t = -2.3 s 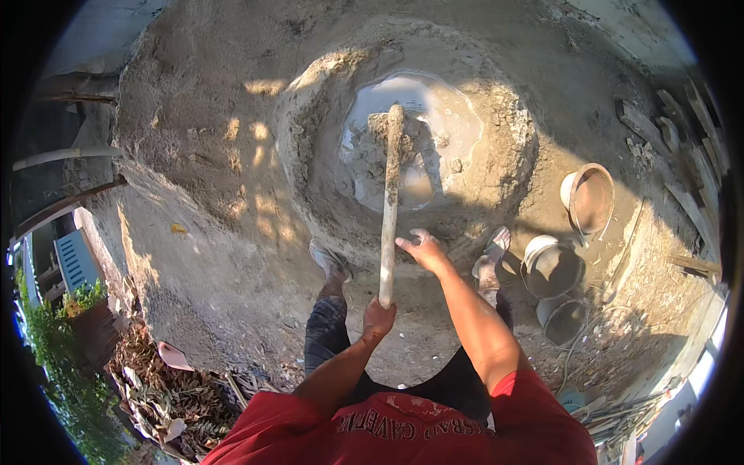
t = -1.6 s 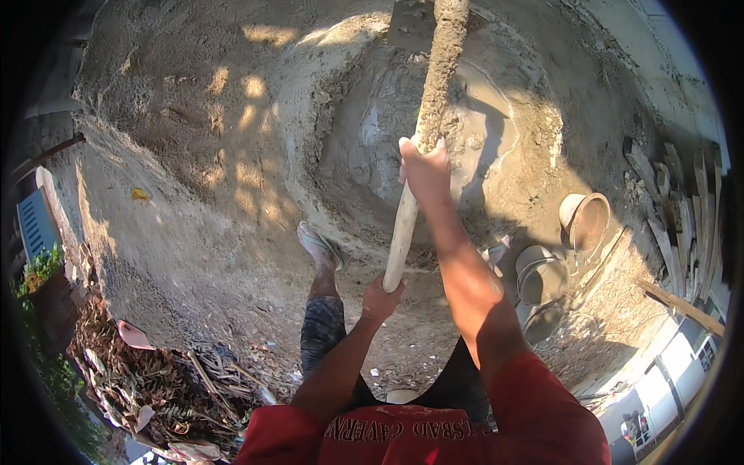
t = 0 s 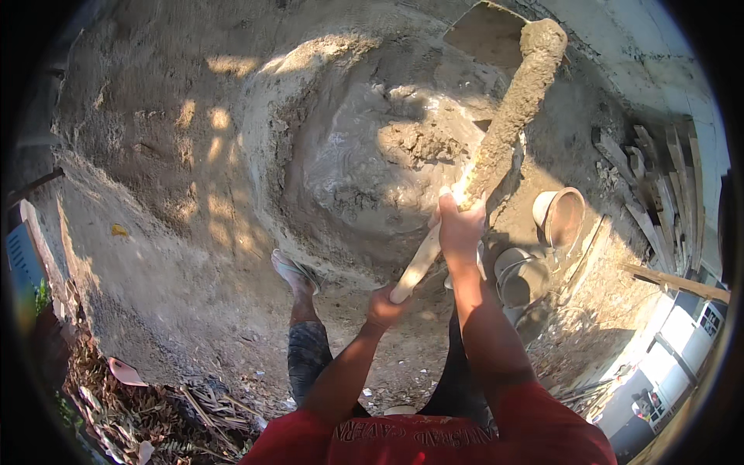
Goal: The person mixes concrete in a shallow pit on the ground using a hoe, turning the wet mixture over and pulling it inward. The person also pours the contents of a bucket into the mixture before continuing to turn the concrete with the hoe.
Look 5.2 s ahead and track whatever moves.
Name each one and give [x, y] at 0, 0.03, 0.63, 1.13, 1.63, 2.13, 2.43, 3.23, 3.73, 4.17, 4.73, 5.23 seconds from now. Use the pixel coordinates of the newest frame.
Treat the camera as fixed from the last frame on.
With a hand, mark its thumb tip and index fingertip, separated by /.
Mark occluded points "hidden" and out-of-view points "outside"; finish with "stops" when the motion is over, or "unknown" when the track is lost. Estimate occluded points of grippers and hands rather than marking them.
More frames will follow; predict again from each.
long wooden-handled hoe: [486, 163] [494, 147] [402, 214] [461, 183] [424, 235] [399, 144] [426, 210] [412, 225] [401, 104] [390, 237] [474, 117] [399, 231]
left hand: [410, 294]/[405, 287] [414, 280]/[407, 272] [377, 345]/[368, 345] [436, 290]/[424, 290] [376, 368]/[367, 361] [401, 277]/[392, 276] [412, 339]/[404, 334] [468, 340]/[467, 341] [411, 258]/[397, 267] [448, 353]/[442, 366] [426, 253]/[412, 246] [371, 370]/[359, 367]
right hand: [443, 193]/[456, 183] [455, 172]/[471, 164] [383, 228]/[394, 229] [452, 147]/[455, 154] [396, 251]/[403, 251] [383, 148]/[384, 155] [407, 229]/[410, 230] [399, 239]/[410, 230] [384, 96]/[397, 99] [377, 233]/[389, 236] [465, 108]/[470, 117] [384, 243]/[393, 246]

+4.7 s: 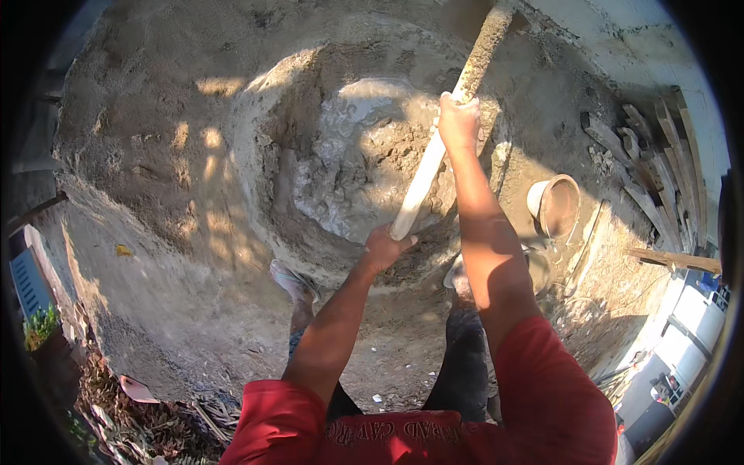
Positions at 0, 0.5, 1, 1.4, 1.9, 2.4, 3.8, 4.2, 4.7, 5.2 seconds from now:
long wooden-handled hoe: [451, 116] [390, 233] [432, 193] [359, 280] [372, 230] [390, 194] [272, 287] [221, 270] [147, 153] [197, 37]
left hand: [416, 252]/[404, 246] [369, 370]/[358, 369] [408, 310]/[396, 307] [299, 389]/[291, 380] [384, 355]/[376, 353] [414, 304]/[404, 309] [208, 374]/[197, 348] [135, 326]/[138, 291] [41, 179]/[72, 140] unknown
right hand: [441, 108]/[448, 116] [375, 245]/[385, 248] [420, 167]/[422, 177] [343, 277]/[342, 283] [358, 226]/[363, 235] [373, 191]/[382, 192] [304, 230]/[304, 232] [272, 221]/[268, 225] [226, 145]/[222, 147] [243, 89]/[243, 87]

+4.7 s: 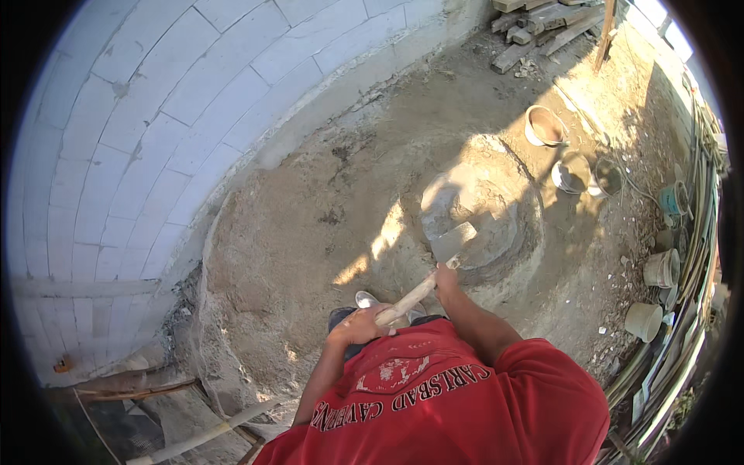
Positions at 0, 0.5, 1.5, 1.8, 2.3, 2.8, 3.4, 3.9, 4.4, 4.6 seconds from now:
long wooden-handled hoe: [428, 285] [407, 231] [493, 235] [458, 188] [505, 225] [441, 184] [453, 200] [475, 231] [457, 165] [491, 189]
left hand: [397, 330]/[394, 306] [341, 219]/[356, 213] [432, 185]/[434, 182] [407, 149]/[404, 145] [449, 173]/[449, 170] [383, 129]/[385, 128] [411, 140]/[413, 137] [424, 170]/[424, 165] [409, 98]/[411, 97] [429, 132]/[431, 130]
right hand: [440, 263]/[436, 268] [432, 236]/[426, 238] [492, 225]/[486, 233] [453, 186]/[446, 196] [508, 206]/[503, 212] [440, 162]/[437, 168] [453, 192]/[447, 200] [476, 221]/[469, 228] [457, 150]/[451, 150] [490, 172]/[485, 177]

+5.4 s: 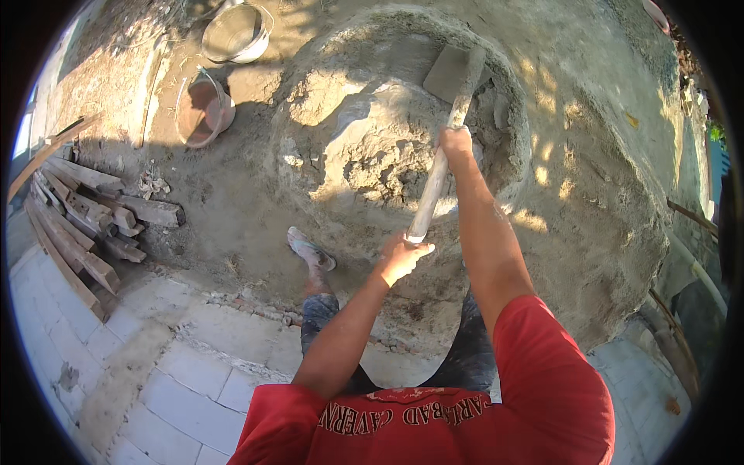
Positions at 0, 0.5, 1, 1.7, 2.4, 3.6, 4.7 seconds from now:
long wooden-handled hoe: [450, 137] [447, 184] [387, 256] [398, 151] [448, 128] [376, 240] [413, 205]
left hand: [434, 257]/[419, 261] [410, 318]/[395, 307] [315, 355]/[305, 345] [397, 276]/[386, 276] [438, 262]/[426, 257] [262, 328]/[262, 312] [442, 328]/[426, 322]
right hand: [440, 138]/[441, 146] [426, 195]/[437, 195] [373, 250]/[373, 257] [381, 162]/[393, 163] [430, 135]/[438, 137] [356, 228]/[355, 236] [403, 216]/[410, 216]

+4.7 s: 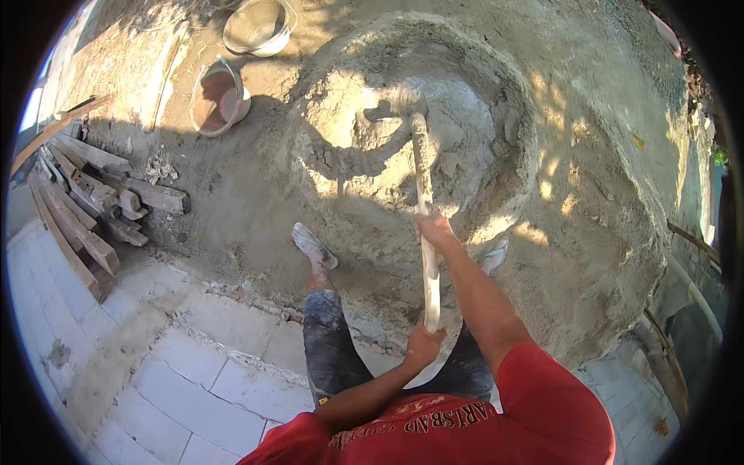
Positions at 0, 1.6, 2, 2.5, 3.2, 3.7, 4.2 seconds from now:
long wooden-handled hoe: [425, 207] [439, 156] [434, 198] stops
left hand: [444, 330]/[428, 323] [442, 280]/[432, 282] [464, 251]/[455, 255] [608, 252]/[585, 245] unknown
right hand: [413, 217]/[419, 218] [471, 198]/[472, 195] [578, 383]/[578, 385] [601, 323]/[581, 318] unknown

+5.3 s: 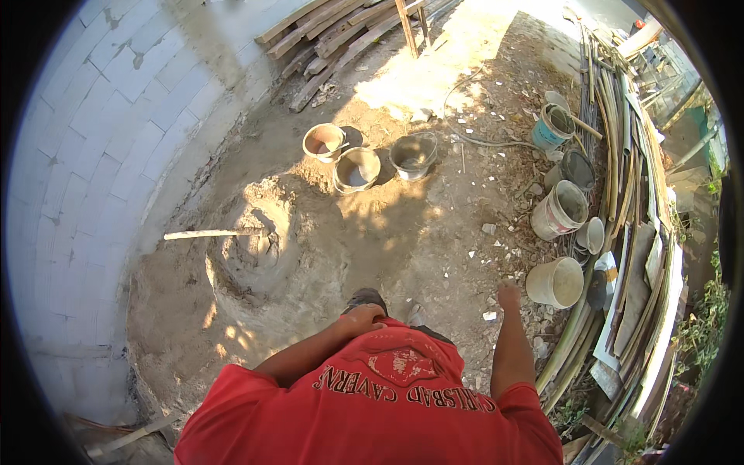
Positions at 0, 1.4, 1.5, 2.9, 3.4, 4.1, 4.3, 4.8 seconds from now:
long wooden-handled hoe: [219, 234] [219, 234] [219, 234] [219, 234] [229, 245] [261, 273] [263, 289] [263, 271]
dark gray cement-crusted bucket: [412, 155] [412, 155] [412, 155] [388, 218] [279, 221] [219, 183] [238, 242] hidden
left hand: [384, 328]/[384, 318] [444, 242]/[417, 256] [447, 242]/[422, 257] [212, 260]/[205, 252] [195, 257]/[194, 252] [257, 304]/[255, 313] [255, 300]/[254, 308] [259, 297]/[260, 306]
right hand: [495, 285]/[498, 285] [446, 158]/[456, 166] [453, 149]/[461, 154] [420, 205]/[431, 202] [316, 199]/[320, 196] [220, 200]/[219, 202] [259, 260]/[258, 261] [187, 168]/[180, 170]

